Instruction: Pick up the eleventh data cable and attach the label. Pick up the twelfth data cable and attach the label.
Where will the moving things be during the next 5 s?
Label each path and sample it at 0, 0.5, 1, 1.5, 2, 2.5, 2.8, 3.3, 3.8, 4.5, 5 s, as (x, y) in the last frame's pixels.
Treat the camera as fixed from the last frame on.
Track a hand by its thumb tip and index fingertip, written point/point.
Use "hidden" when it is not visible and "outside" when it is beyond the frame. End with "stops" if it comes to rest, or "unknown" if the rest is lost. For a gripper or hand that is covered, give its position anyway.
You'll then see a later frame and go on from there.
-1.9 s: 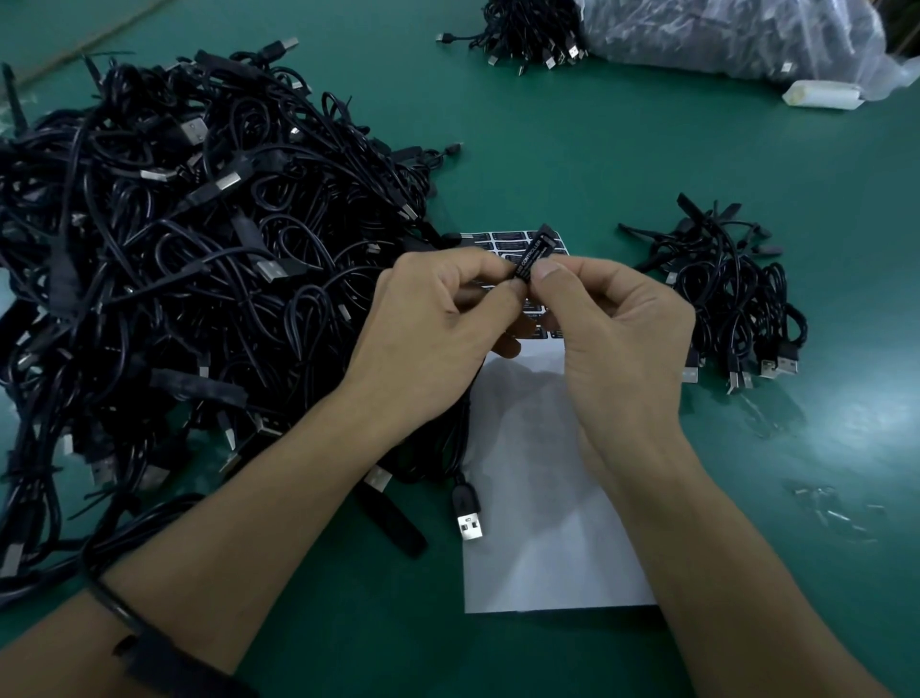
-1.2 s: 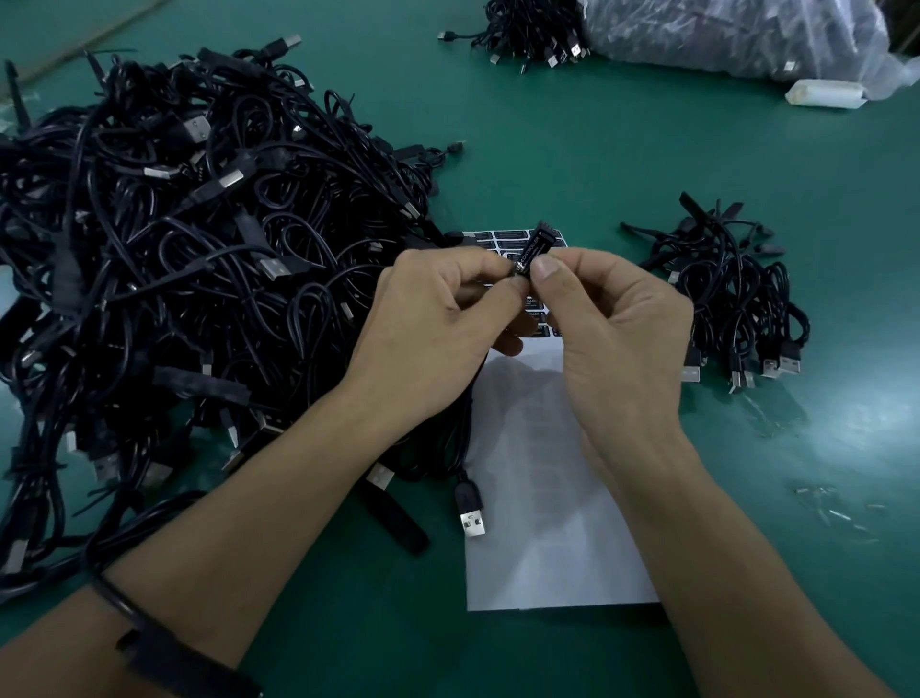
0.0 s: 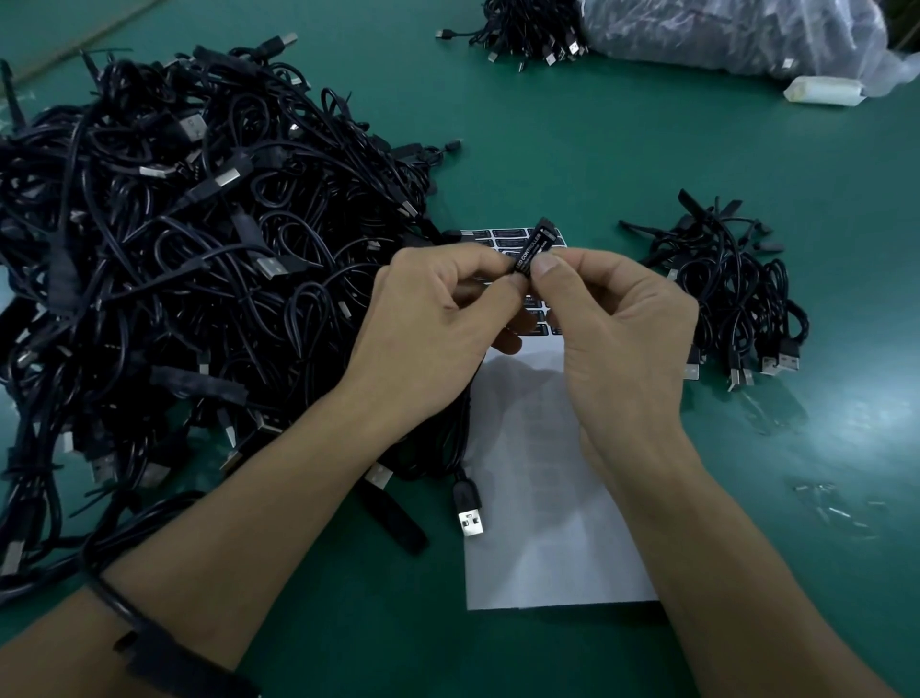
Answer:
black USB cable: (457, 427) (456, 428) (454, 429) (449, 435) (451, 326) (558, 236) (760, 250) stops
small black label: (533, 250) (531, 251) (541, 248) (545, 256) (410, 174) (416, 164) (818, 135) (785, 178) stops
black USB cable: hidden hidden hidden hidden hidden hidden hidden hidden (391, 188) outside (477, 263)
left hand: (513, 278)/(533, 289) (514, 280)/(536, 292) (517, 277)/(541, 293) (531, 265)/(536, 299) (428, 185)/(425, 210) (338, 145)/(413, 189) (489, 259)/(500, 285) (514, 309)/(507, 324) (499, 364)/(480, 345) (523, 339)/(500, 333) (387, 159)/(437, 181)
right hand: (539, 258)/(533, 262) (536, 259)/(536, 261) (530, 254)/(563, 238) (560, 243)/(542, 257) (438, 336)/(442, 323) (554, 262)/(546, 237) (723, 263)/(743, 242) (509, 218)/(492, 195) (374, 205)/(382, 168) (454, 110)/(457, 35) (559, 324)/(546, 276)

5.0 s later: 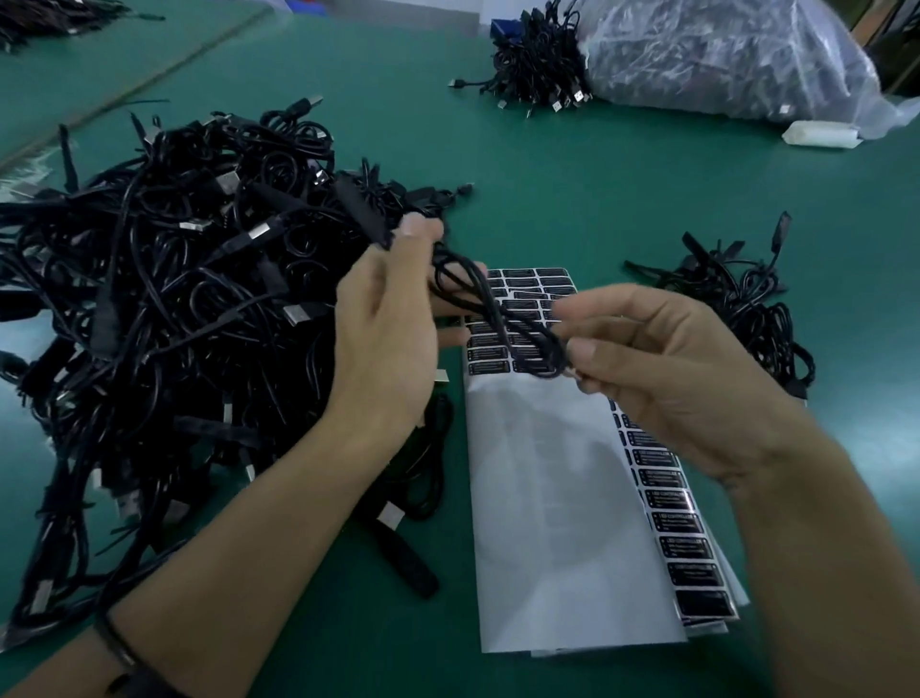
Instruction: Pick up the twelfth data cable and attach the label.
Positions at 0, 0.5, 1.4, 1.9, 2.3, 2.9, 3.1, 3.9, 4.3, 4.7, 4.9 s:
black USB cable: (492, 309) (428, 386) (429, 471) (435, 472) (437, 469) (440, 465) stops
small black label: hidden hidden hidden hidden hidden hidden hidden (519, 337) (538, 305) (532, 316) (534, 315)
white backing sheet with black labels: (551, 463) (551, 463) (556, 457) (538, 462) (530, 463) (505, 470) (517, 469) (532, 472) (544, 472) stops
left hand: (409, 214)/(455, 232) (347, 191)/(433, 197) (538, 351)/(484, 336) (544, 354)/(478, 328) (538, 344)/(469, 328) (525, 341)/(459, 327) (521, 326)/(457, 321) (508, 314)/(453, 317) (519, 323)/(463, 317) (512, 343)/(462, 313) (513, 345)/(463, 315)
right hand: (570, 368)/(557, 322) (595, 326)/(593, 315) (538, 349)/(605, 385) (540, 328)/(540, 354) (546, 336)/(526, 357) (523, 325)/(520, 360) (519, 350)/(517, 359) (512, 347)/(527, 338) (538, 316)/(530, 324) (543, 314)/(535, 320) (540, 312)/(532, 331)

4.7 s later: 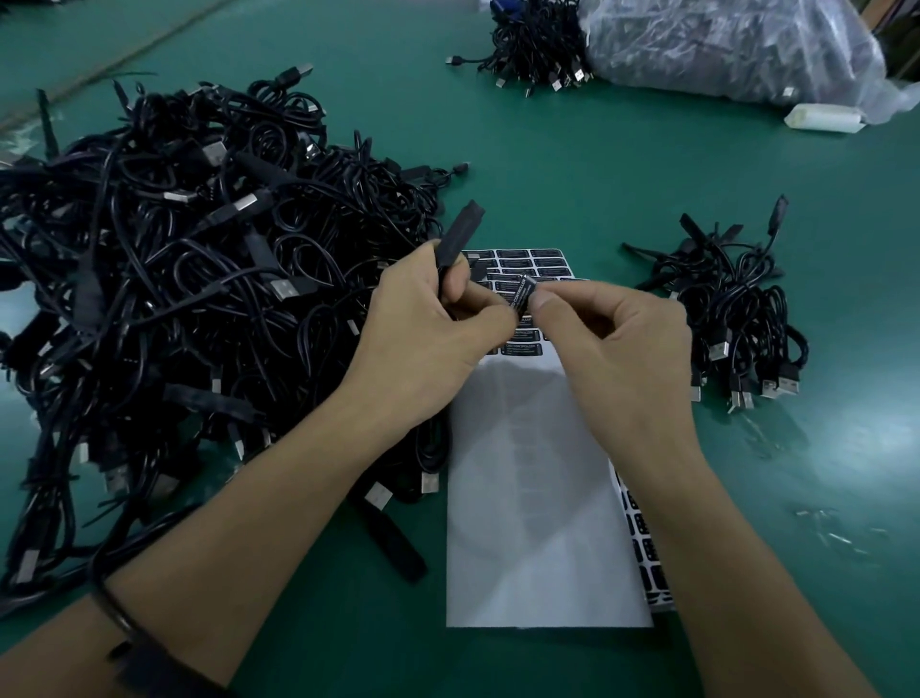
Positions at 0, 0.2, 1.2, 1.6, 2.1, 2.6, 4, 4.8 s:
black USB cable: (431, 436) (431, 436) (435, 456) (462, 416) (479, 423) (481, 412) (501, 421) (498, 424)
small black label: (523, 294) (525, 292) (601, 211) (603, 220) (602, 219) (535, 272) stops
left hand: (503, 321)/(451, 289) (504, 323)/(452, 291) (516, 286)/(549, 337) (515, 300)/(521, 322) (528, 311)/(534, 328) (510, 295)/(527, 304) (529, 313)/(536, 310) (518, 298)/(534, 302)
right hand: (534, 292)/(526, 297) (531, 290)/(522, 309) (535, 279)/(597, 215) (538, 279)/(602, 223) (547, 272)/(601, 227) (533, 285)/(529, 294) (538, 280)/(532, 287) (536, 282)/(528, 286)

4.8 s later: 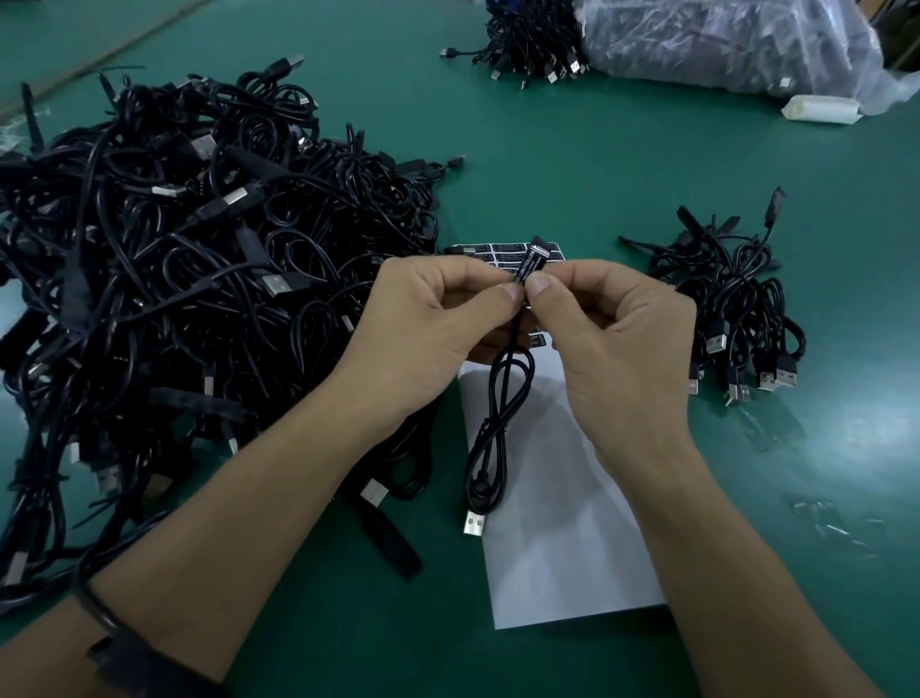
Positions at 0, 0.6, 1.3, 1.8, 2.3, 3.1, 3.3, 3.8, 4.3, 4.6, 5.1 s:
black USB cable: (496, 419) (498, 416) (502, 416) (502, 414) (504, 415) (497, 425) (497, 425) (486, 421) (465, 355) (505, 312) (720, 290)
small black label: (530, 263) (537, 263) (538, 262) (538, 262) (538, 261) (535, 263) (539, 264) (544, 268) (428, 195) (368, 187) hidden
left hand: (515, 291)/(532, 296) (516, 293)/(538, 291) (519, 297)/(537, 290) (519, 297)/(535, 290) (518, 297)/(535, 292) (514, 299)/(528, 304) (520, 296)/(535, 301) (528, 297)/(530, 308) (438, 220)/(447, 232) (374, 195)/(388, 214) (482, 263)/(485, 286)
right hand: (533, 275)/(525, 279) (539, 277)/(533, 286) (535, 276)/(533, 282) (540, 281)/(529, 287) (537, 278)/(533, 285) (531, 270)/(561, 271) (521, 273)/(554, 244) (536, 271)/(532, 293) (443, 354)/(456, 356) (493, 324)/(496, 336) (738, 248)/(745, 238)

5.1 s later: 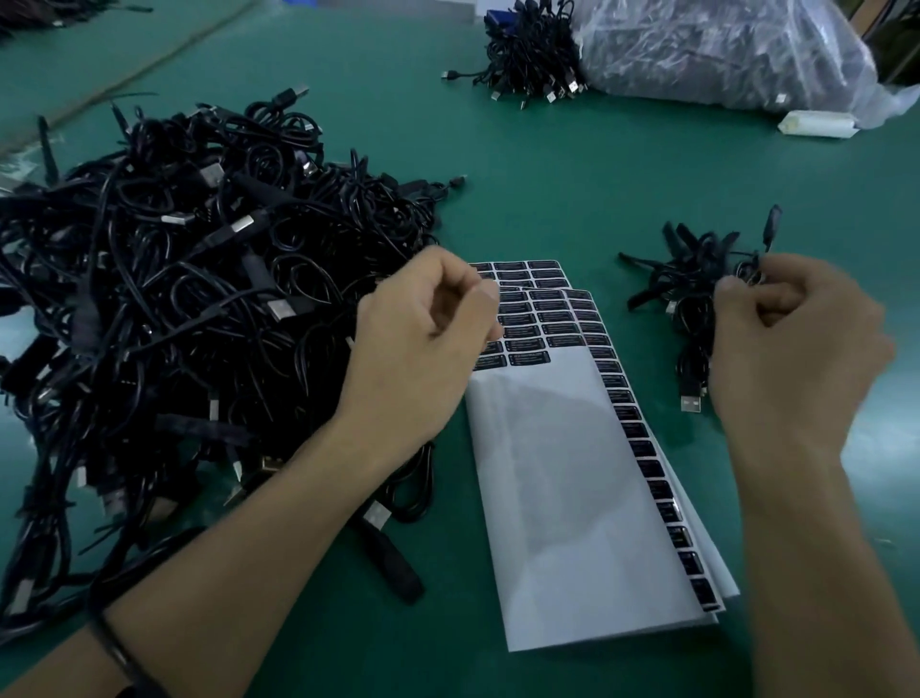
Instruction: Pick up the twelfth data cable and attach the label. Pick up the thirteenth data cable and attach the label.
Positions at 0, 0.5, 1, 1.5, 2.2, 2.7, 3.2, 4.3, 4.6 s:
black USB cable: (719, 309) (699, 316) (699, 316) hidden hidden hidden hidden hidden hidden
black USB cable: hidden hidden (401, 244) (551, 142) (449, 239) (429, 277) (545, 314) (503, 295) (505, 295)
white backing sheet with black labels: (558, 461) (558, 461) (558, 461) (558, 461) (558, 461) (558, 461) (558, 461) (562, 445) (539, 452)
left hand: (483, 286)/(486, 308) (531, 367)/(517, 362) (463, 423)/(464, 408) (564, 369)/(530, 323) (346, 203)/(409, 230) (446, 271)/(441, 197) (533, 305)/(532, 293) (498, 308)/(485, 322) (496, 298)/(488, 321)
right hand: (736, 268)/(742, 257) (519, 288)/(500, 279) (387, 257)/(376, 242) (608, 172)/(587, 163) (582, 319)/(571, 306) (591, 303)/(574, 298) (546, 337)/(571, 303) (559, 348)/(568, 288) (552, 350)/(559, 270)

